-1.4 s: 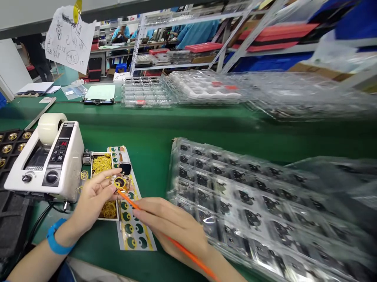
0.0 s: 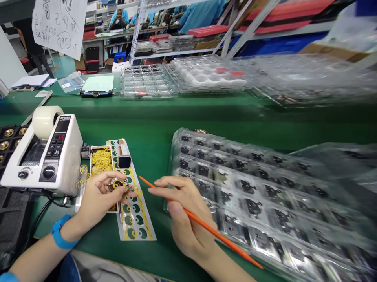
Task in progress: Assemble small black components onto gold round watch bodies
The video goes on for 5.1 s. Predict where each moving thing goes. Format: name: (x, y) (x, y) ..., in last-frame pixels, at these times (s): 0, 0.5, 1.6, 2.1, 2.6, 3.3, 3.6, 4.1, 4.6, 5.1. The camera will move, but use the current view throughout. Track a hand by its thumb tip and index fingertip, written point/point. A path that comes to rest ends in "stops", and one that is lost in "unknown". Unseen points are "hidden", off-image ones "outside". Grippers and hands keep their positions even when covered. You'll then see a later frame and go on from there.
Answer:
orange plastic stick: (199, 222) (145, 203) (182, 197) (261, 209) (239, 177) (164, 180) (160, 181) (155, 184) (146, 182) (149, 192)
gold round watch body: (118, 186) (125, 185) (100, 165) (106, 171) (116, 174) (129, 181) (128, 181) (126, 182) (121, 183) (124, 185)
small black component: hidden hidden hidden hidden (182, 164) (130, 182) (129, 182) (127, 182) hidden hidden
left hand: (132, 189)/(125, 179) (131, 188)/(131, 174) (102, 164)/(99, 153) (107, 167)/(106, 159) (119, 180)/(120, 160) (130, 191)/(133, 167) (132, 190)/(135, 168) (134, 187)/(133, 171) (130, 182)/(125, 177) (129, 187)/(126, 198)
right hand: (170, 199)/(147, 191) (135, 187)/(130, 188) (182, 196)/(164, 186) (273, 207)/(245, 201) (195, 167)/(186, 176) (135, 180)/(135, 188) (135, 179)/(134, 187) (132, 178)/(131, 185) (128, 179)/(129, 187) (128, 183)/(133, 191)

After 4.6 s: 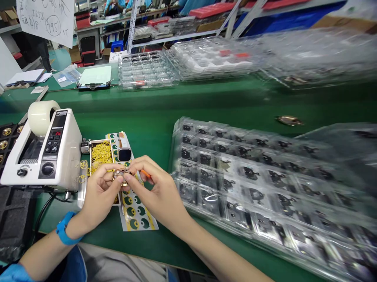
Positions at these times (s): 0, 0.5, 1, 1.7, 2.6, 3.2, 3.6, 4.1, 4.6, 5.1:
orange plastic stick: (146, 174) (150, 184) (155, 208) (156, 203) (154, 204) (154, 203) (151, 202) (161, 207) (159, 197) (156, 186)
gold round watch body: (121, 176) (124, 179) (121, 178) (122, 179) (124, 182) (122, 181) (124, 180) (119, 185) (120, 182) (123, 181)
left hand: (130, 175)/(124, 171) (130, 180)/(126, 191) (130, 178)/(122, 171) (132, 181)/(126, 174) (135, 186)/(128, 176) (130, 187)/(128, 177) (132, 179)/(121, 178) (134, 188)/(119, 184) (131, 181)/(126, 188) (114, 188)/(124, 175)
right hand: (128, 172)/(130, 180) (128, 176)/(134, 184) (135, 185)/(123, 186) (132, 179)/(128, 180) (133, 181)/(128, 181) (131, 182)/(127, 182) (129, 179)/(127, 182) (131, 184)/(128, 190) (132, 178)/(141, 198) (127, 180)/(133, 194)

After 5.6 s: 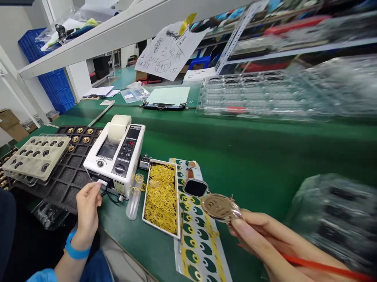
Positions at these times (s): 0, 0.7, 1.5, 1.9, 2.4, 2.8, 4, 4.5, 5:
orange plastic stick: (297, 241) (331, 244) (316, 254) (313, 255) (304, 251) (317, 252) hidden outside hidden
gold round watch body: (257, 214) (329, 238) (274, 225) (272, 225) (265, 222) (285, 220) hidden (340, 144) (340, 144)
gold round watch body: hidden hidden hidden hidden hidden hidden (84, 167) (73, 157) (214, 207)
left hand: (100, 182)/(102, 189) (229, 221)/(208, 228) (225, 226)/(209, 232) (227, 225)/(207, 230) (220, 221)/(205, 228) (201, 197)/(200, 202) (85, 161)/(83, 158) (76, 158)/(74, 161) (240, 211)/(215, 191)

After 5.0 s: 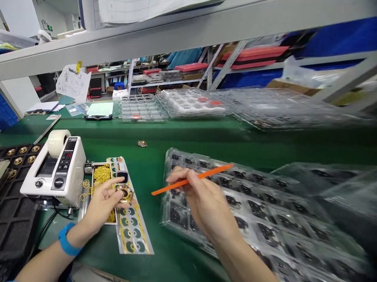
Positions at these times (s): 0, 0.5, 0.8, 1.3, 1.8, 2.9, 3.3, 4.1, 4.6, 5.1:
orange plastic stick: (192, 179) (162, 206) (159, 217) (164, 212) (173, 210) (143, 202) (160, 200) (270, 209) (319, 241) (179, 190)
gold round watch body: (123, 193) (120, 191) (119, 190) (125, 194) (120, 196) (128, 200) (118, 188) (115, 192) (119, 194) (124, 193)
left hand: (129, 191)/(125, 181) (120, 192)/(124, 179) (117, 190)/(122, 177) (126, 195)/(127, 182) (127, 197)/(125, 188) (130, 211)/(135, 191) (122, 197)/(121, 179) (116, 193)/(112, 179) (120, 195)/(120, 183) (125, 198)/(129, 182)
right hand: (186, 170)/(165, 183) (144, 199)/(136, 205) (141, 209)/(127, 208) (143, 202)/(133, 198) (153, 202)/(141, 198) (134, 197)/(131, 202) (135, 199)/(140, 209) (245, 206)/(233, 208) (286, 234)/(262, 229) (151, 189)/(152, 195)

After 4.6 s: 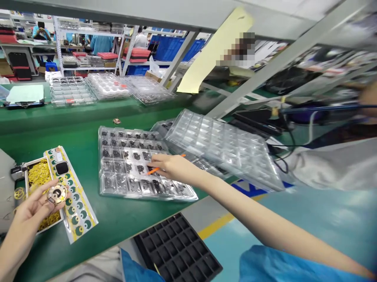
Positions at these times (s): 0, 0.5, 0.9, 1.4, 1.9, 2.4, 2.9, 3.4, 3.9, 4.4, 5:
orange plastic stick: (165, 164) (100, 168) (87, 182) (86, 185) (80, 190) (80, 198) (85, 203) (83, 203) (83, 204) (85, 211) (85, 202)
gold round watch body: (57, 194) (58, 193) (65, 195) (66, 194) (62, 195) (60, 197) (60, 196) (60, 199) (60, 198) (56, 204) (58, 198)
small black component: hidden (77, 179) (66, 196) (66, 196) hidden hidden hidden hidden hidden hidden hidden
left hand: (56, 196)/(57, 181) (59, 198)/(63, 178) (65, 202)/(70, 180) (68, 203)/(71, 183) (64, 194)/(64, 189) (62, 198)/(61, 200) (66, 197)/(64, 188) (71, 200)/(68, 191) (68, 199)/(62, 195) (69, 203)/(60, 205) (63, 195)/(64, 199)
right hand: (156, 167)/(148, 169) (81, 177)/(83, 182) (67, 193)/(72, 200) (70, 191)/(72, 198) (68, 192)/(73, 195) (68, 194)/(67, 196) (68, 193)/(65, 196) (68, 195)/(64, 198) (68, 196)/(66, 198) (67, 202)/(66, 211) (65, 195)/(77, 207)

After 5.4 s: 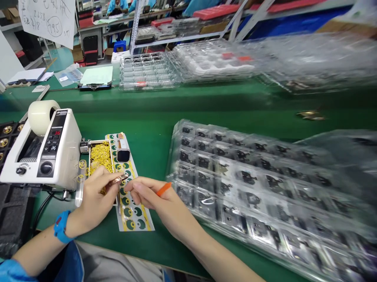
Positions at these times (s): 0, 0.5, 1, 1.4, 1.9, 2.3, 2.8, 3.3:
orange plastic stick: (162, 190) (176, 200) (166, 196) (162, 179) (156, 183) (156, 185) (156, 183) (150, 189)
gold round watch body: (119, 179) (136, 175) (132, 179) (136, 183) (134, 189) (134, 190) (133, 185) (127, 200)
left hand: (118, 179)/(128, 179) (51, 202)/(67, 202) (44, 207)/(45, 217) (103, 196)/(96, 213) (131, 189)/(120, 203) (130, 186)/(119, 201) (123, 184)/(114, 191) (144, 209)/(146, 196)
right hand: (132, 180)/(134, 200) (143, 186)/(141, 190) (137, 188)/(137, 192) (150, 181)/(145, 192) (145, 186)/(145, 200) (145, 186)/(144, 201) (145, 184)/(145, 199) (142, 196)/(137, 204)

